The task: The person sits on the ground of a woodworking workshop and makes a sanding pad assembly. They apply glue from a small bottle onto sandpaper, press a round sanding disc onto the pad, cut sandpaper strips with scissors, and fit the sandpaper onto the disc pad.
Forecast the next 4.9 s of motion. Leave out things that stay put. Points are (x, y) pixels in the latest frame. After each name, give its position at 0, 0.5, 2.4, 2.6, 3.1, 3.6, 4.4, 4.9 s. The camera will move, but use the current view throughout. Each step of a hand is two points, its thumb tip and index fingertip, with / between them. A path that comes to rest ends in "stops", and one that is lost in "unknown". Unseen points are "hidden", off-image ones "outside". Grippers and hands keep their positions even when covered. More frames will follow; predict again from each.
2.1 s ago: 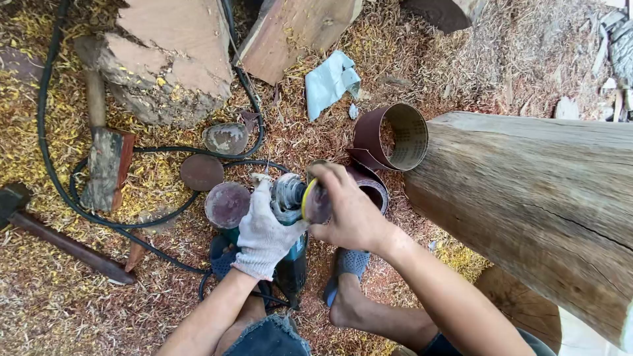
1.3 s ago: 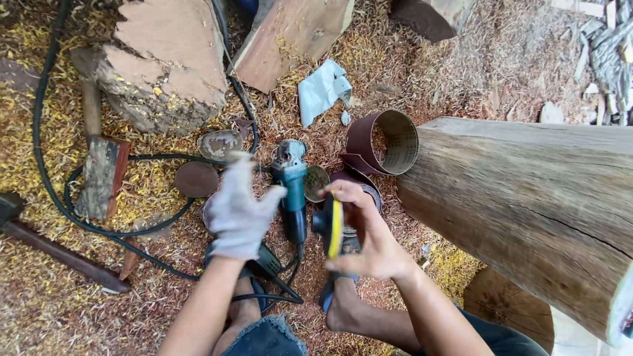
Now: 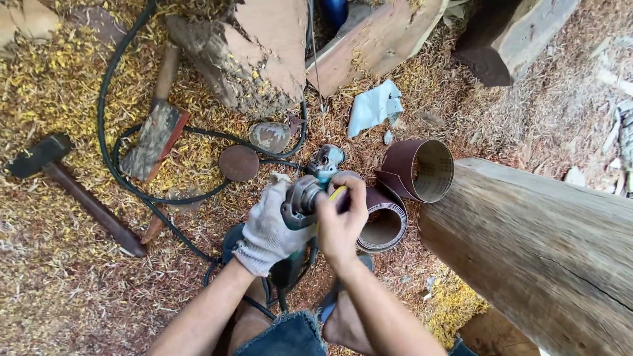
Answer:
smaller black and yellow sanding pad: (331, 200) (322, 191) outside outside outside outside outside outside
green angle grinder with dark metal head: (294, 232) (290, 228) (313, 222) stops
left hand: (318, 222)/(289, 179) (314, 213)/(274, 172) (226, 201)/(258, 214) outside outside outside/(469, 299) outside/(538, 351) outside/(536, 355)
right hand: (323, 193)/(333, 187) (322, 209)/(338, 157) outside outside outside outside/(541, 344) outside/(511, 319) outside/(486, 309)

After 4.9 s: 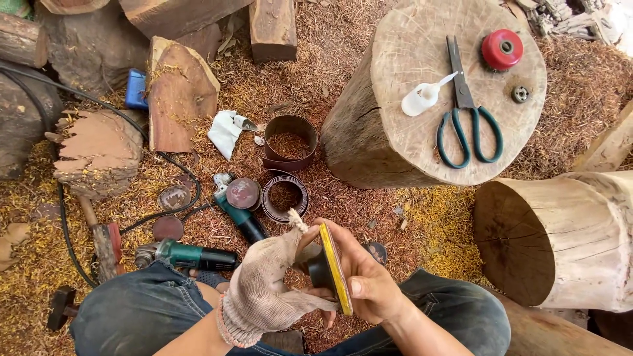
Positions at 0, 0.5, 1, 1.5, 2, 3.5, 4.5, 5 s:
smaller black and yellow sanding pad: (332, 269) (330, 266) (516, 135) (497, 89) stops
tightly wound maroon sandpaper roll: (284, 198) (284, 198) (284, 198) (284, 198) (284, 198) (318, 246) (307, 258) (304, 254)
left hand: (331, 304)/(317, 227) (309, 282)/(316, 233) (263, 190)/(251, 157) (252, 181)/(225, 147) (264, 186)/(237, 148) (289, 202)/(298, 206) (209, 150)/(213, 153) (251, 196)/(228, 169)
right hand: (352, 279)/(319, 218) (349, 267)/(335, 221) (536, 147)/(544, 137) (523, 118)/(549, 102) (370, 196)/(368, 183) (330, 237)/(331, 218) (328, 212)/(320, 219) (327, 218)/(316, 225)

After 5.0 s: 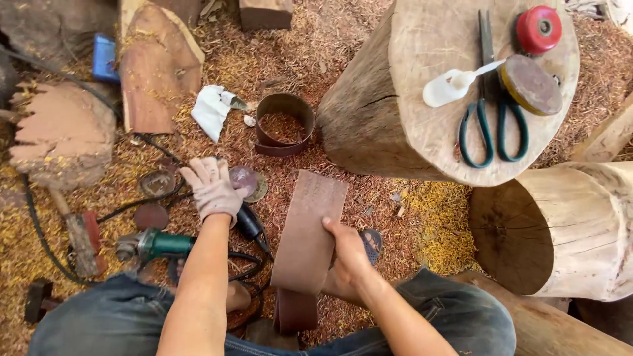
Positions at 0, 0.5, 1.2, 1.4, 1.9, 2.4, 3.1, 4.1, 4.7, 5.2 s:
larger black and yellow sanding pad: (242, 180) (276, 176) (310, 235) (307, 247) (303, 248) (313, 235) (287, 215) (220, 239) (223, 175) (447, 47)
tightly wound maroon sandpaper roll: (302, 257) (311, 267) (308, 292) (305, 294) (309, 286) (309, 283) (317, 273) (301, 271) (304, 273) (291, 241)
left hand: (244, 189)/(219, 161) (272, 185)/(258, 144) (292, 253)/(275, 204) (287, 254)/(294, 224) (281, 255)/(286, 222) (300, 247)/(289, 208) (284, 219)/(282, 181) (174, 220)/(246, 212) (191, 151)/(226, 140) (450, 50)/outside
right hand: (326, 219)/(314, 225) (325, 224)/(318, 219) (332, 250)/(319, 237) (332, 261)/(319, 245) (329, 262)/(314, 245) (327, 247)/(318, 233) (325, 238)/(315, 223) (333, 233)/(321, 225) (329, 230)/(313, 235) (315, 224)/(300, 232)

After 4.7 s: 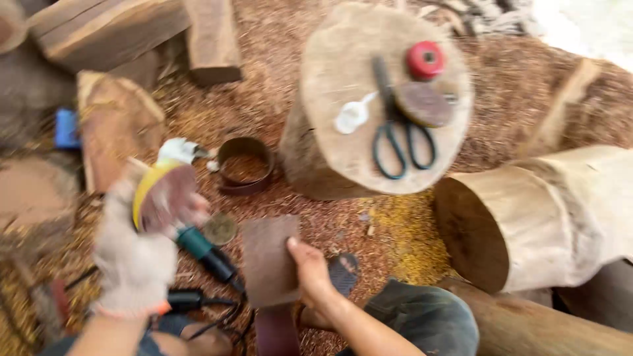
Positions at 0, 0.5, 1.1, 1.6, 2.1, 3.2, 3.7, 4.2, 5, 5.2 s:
larger black and yellow sanding pad: (165, 198) (345, 65) (328, 60) stops
tightly wound maroon sandpaper roll: (272, 287) (258, 259) (247, 247) (269, 288) (271, 286) (270, 288) (269, 284) (271, 289) (254, 258) (259, 257)
small white glue bottle: (352, 116) (352, 116) (331, 120) (222, 254) (236, 248) (248, 252) (226, 244) (249, 257) (315, 103) (346, 101)
left hand: (129, 178)/(165, 167) (345, 67)/(338, 22) (345, 138)/(322, 93) (235, 267)/(216, 224) (248, 263)/(240, 221) (255, 269)/(255, 223) (238, 260)/(231, 216) (253, 272)/(255, 227) (326, 119)/(306, 81) (353, 117)/(331, 73)
right hand: (291, 241)/(277, 249) (279, 239)/(265, 249) (265, 245)/(258, 252) (284, 250)/(291, 218) (283, 249)/(290, 216) (280, 258)/(286, 220) (283, 254)/(289, 217) (281, 256)/(288, 219) (273, 247)/(279, 213) (273, 248)/(278, 213)

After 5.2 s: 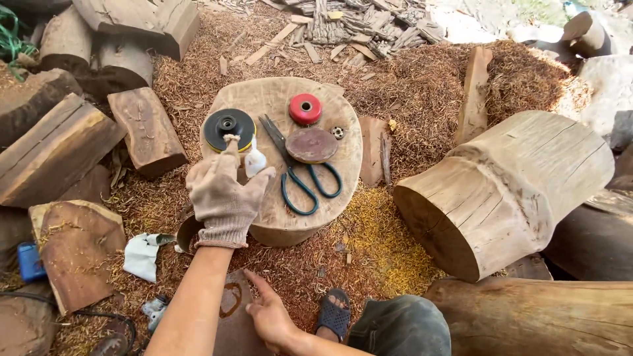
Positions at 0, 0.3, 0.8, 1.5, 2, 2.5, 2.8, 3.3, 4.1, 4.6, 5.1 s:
smaller black and yellow sanding pad: (311, 145) (311, 145) (269, 230) (224, 322) (220, 324) (233, 341) (236, 341) (233, 337) (229, 315) (234, 312) (241, 317)
tightly wound maroon sandpaper roll: (237, 321) (249, 330) (269, 347) (253, 355) (241, 355) outside outside outside (239, 349) (251, 350) (251, 355)
left hand: (269, 171)/(234, 143) (283, 170)/(215, 143) (327, 136)/(325, 134) (199, 336)/(196, 318) (196, 339)/(187, 320) (208, 352)/(189, 334) outside/(193, 334) (210, 351)/(185, 330) (214, 321)/(220, 319) (222, 317)/(227, 317) (231, 319)/(231, 314)
right hand: (249, 308)/(247, 270) (255, 302)/(253, 269) (253, 286)/(252, 275) (256, 314)/(255, 276) (249, 323)/(247, 284) (270, 343)/(268, 304) (273, 343)/(273, 306) (271, 339)/(271, 302) (256, 311)/(256, 283) (248, 310)/(244, 304) (254, 307)/(247, 304)

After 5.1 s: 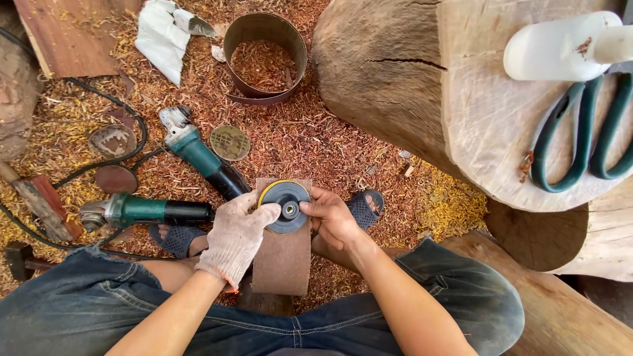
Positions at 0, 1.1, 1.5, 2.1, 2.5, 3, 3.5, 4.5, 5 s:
smaller black and yellow sanding pad: (284, 207) (287, 206) (294, 202) (406, 170) (402, 172) (403, 190) (345, 205) (331, 208) (337, 208)
tightly wound maroon sandpaper roll: (282, 252) (287, 256) (289, 250) (317, 220) (310, 209) (291, 192) (241, 141) (250, 147) (279, 169)
left hand: (276, 209)/(275, 199) (284, 213)/(280, 186) (287, 214)/(290, 195) (356, 212)/(340, 168) (299, 251)/(279, 229) (269, 215)/(266, 210) (273, 158)/(283, 144) (302, 173)/(323, 151) (299, 199)/(294, 138)
right hand: (301, 203)/(292, 193) (301, 202)/(292, 190) (309, 196)/(301, 183) (422, 174)/(422, 163) (414, 176)/(417, 168) (410, 197)/(410, 189) (347, 218)/(349, 212) (336, 220)/(340, 218) (339, 218)/(342, 224)

